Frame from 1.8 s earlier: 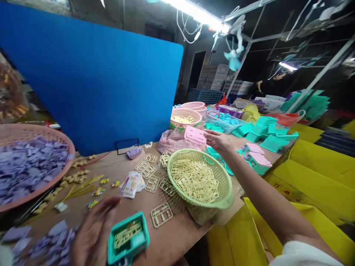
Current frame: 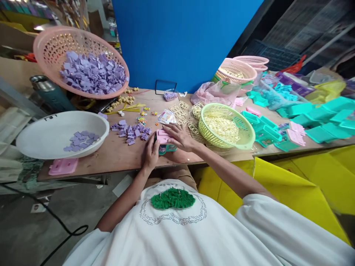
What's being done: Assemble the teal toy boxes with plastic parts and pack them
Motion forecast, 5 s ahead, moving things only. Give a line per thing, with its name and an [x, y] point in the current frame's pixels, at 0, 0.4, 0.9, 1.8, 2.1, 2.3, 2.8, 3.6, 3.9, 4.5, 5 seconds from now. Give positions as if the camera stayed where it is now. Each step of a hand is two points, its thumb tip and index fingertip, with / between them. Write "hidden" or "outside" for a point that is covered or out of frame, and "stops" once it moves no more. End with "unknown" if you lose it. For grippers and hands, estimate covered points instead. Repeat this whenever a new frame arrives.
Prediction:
pink plastic lid: [164, 137] [178, 129] [313, 142] [351, 147] [308, 137] [304, 134] stops
teal toy box: [166, 146] [174, 138] [299, 146] [341, 148] [306, 140] [307, 136] hidden hidden hidden hidden hidden
teal toy box: hidden hidden [270, 134] [270, 134] [270, 134] [270, 134] [293, 133] [164, 148] [165, 148] [168, 144] [168, 144]
left hand: [158, 139]/[158, 132] [153, 140]/[151, 131] [204, 143]/[198, 131] unknown
right hand: [167, 141]/[161, 126] [185, 142]/[189, 115] [317, 140]/[327, 134] outside [317, 125]/[323, 125] [324, 124]/[319, 126] [307, 129]/[298, 133] [164, 128]/[162, 131] [170, 123]/[169, 126] [111, 94]/[107, 93] [112, 70]/[106, 71]

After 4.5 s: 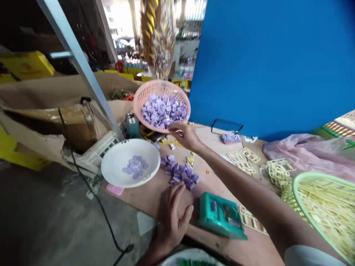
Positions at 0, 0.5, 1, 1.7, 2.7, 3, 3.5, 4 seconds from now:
purple plastic door panel: hidden hidden [185, 103] [210, 191] [216, 202] stops
left hand: [188, 205]/[184, 185] [185, 195]/[183, 182] unknown
right hand: [172, 131]/[169, 129] [178, 107]/[173, 107] [178, 102]/[180, 108] [214, 194]/[212, 182] [224, 218]/[212, 202] [226, 219]/[213, 205] [227, 215]/[212, 205] [222, 212]/[211, 206]

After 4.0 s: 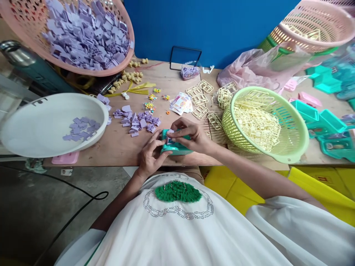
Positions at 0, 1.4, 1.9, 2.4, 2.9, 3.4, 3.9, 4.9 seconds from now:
purple plastic door panel: [170, 134] [168, 138] [169, 140] [170, 140] [171, 137] [173, 140] [176, 138] [180, 141]
left hand: [171, 152]/[166, 143] [169, 153]/[160, 139] [169, 152]/[163, 133] unknown
right hand: [172, 140]/[165, 140] [172, 141]/[160, 124] [172, 144]/[163, 134] [169, 143]/[164, 133] [173, 140]/[174, 123] [175, 143]/[177, 128] [180, 141]/[176, 132] [183, 146]/[182, 136]

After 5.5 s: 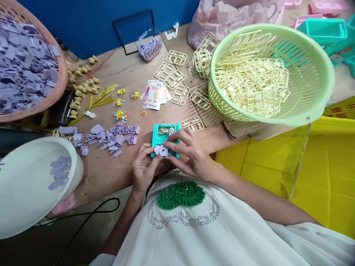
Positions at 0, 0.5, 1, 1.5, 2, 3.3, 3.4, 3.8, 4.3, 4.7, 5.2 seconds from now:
left hand: [163, 156]/[161, 151] [162, 159]/[163, 153] [161, 153]/[162, 152] [163, 151]/[163, 151] [161, 152]/[162, 152] [161, 153]/[164, 154] [162, 154]/[164, 157] [160, 155]/[162, 155] [157, 158]/[158, 152] [156, 154]/[158, 144] [158, 145]/[160, 137]
right hand: [167, 159]/[159, 148] [171, 163]/[161, 152] [171, 163]/[159, 151] [171, 162]/[159, 149] [169, 160]/[162, 148] [168, 159]/[165, 152] [168, 161]/[164, 154] [167, 162]/[159, 152] [164, 162]/[156, 152] [166, 169]/[155, 158] [189, 140]/[172, 132]

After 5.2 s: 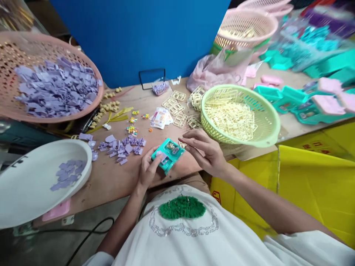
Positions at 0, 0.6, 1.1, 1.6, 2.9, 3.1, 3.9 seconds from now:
small purple plastic fitting: hidden hidden hidden hidden [162, 71] [158, 87] [162, 154]
left hand: [162, 152]/[163, 148] [159, 156]/[157, 152] [157, 151]/[157, 149] [154, 146]/[159, 150] [151, 147]/[156, 149] [143, 145]/[146, 142] [156, 152]/[157, 145]
right hand: [188, 144]/[177, 138] [162, 156]/[165, 146] [166, 133]/[163, 109] [156, 86]/[159, 81] [154, 71]/[158, 71] [146, 85]/[154, 89] [157, 156]/[167, 153]

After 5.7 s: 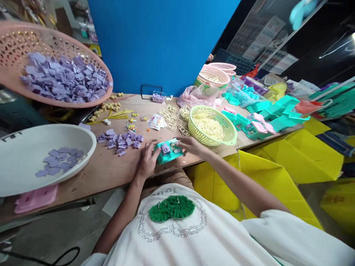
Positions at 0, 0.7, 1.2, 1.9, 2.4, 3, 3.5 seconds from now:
purple plastic door panel: [165, 149] hidden hidden [166, 157] stops
cream plastic parts frame: hidden [181, 142] [158, 131] [139, 146] [138, 150] stops
printed sticker sheet: [156, 122] [156, 122] [156, 122] [161, 115] [172, 136] hidden hidden
small packet of colorful parts: [144, 119] [144, 119] [144, 119] [144, 119] [144, 119] [146, 117] [161, 122]
left hand: [157, 147]/[159, 145] [162, 158]/[157, 144] [163, 127]/[158, 130] [139, 144]/[137, 146] [138, 148]/[136, 150] stops
right hand: [172, 141]/[172, 140] [181, 143]/[181, 142] [162, 117]/[162, 117] [165, 109]/[162, 109] [179, 132]/[178, 135] [147, 118]/[145, 117] [159, 124]/[159, 122]

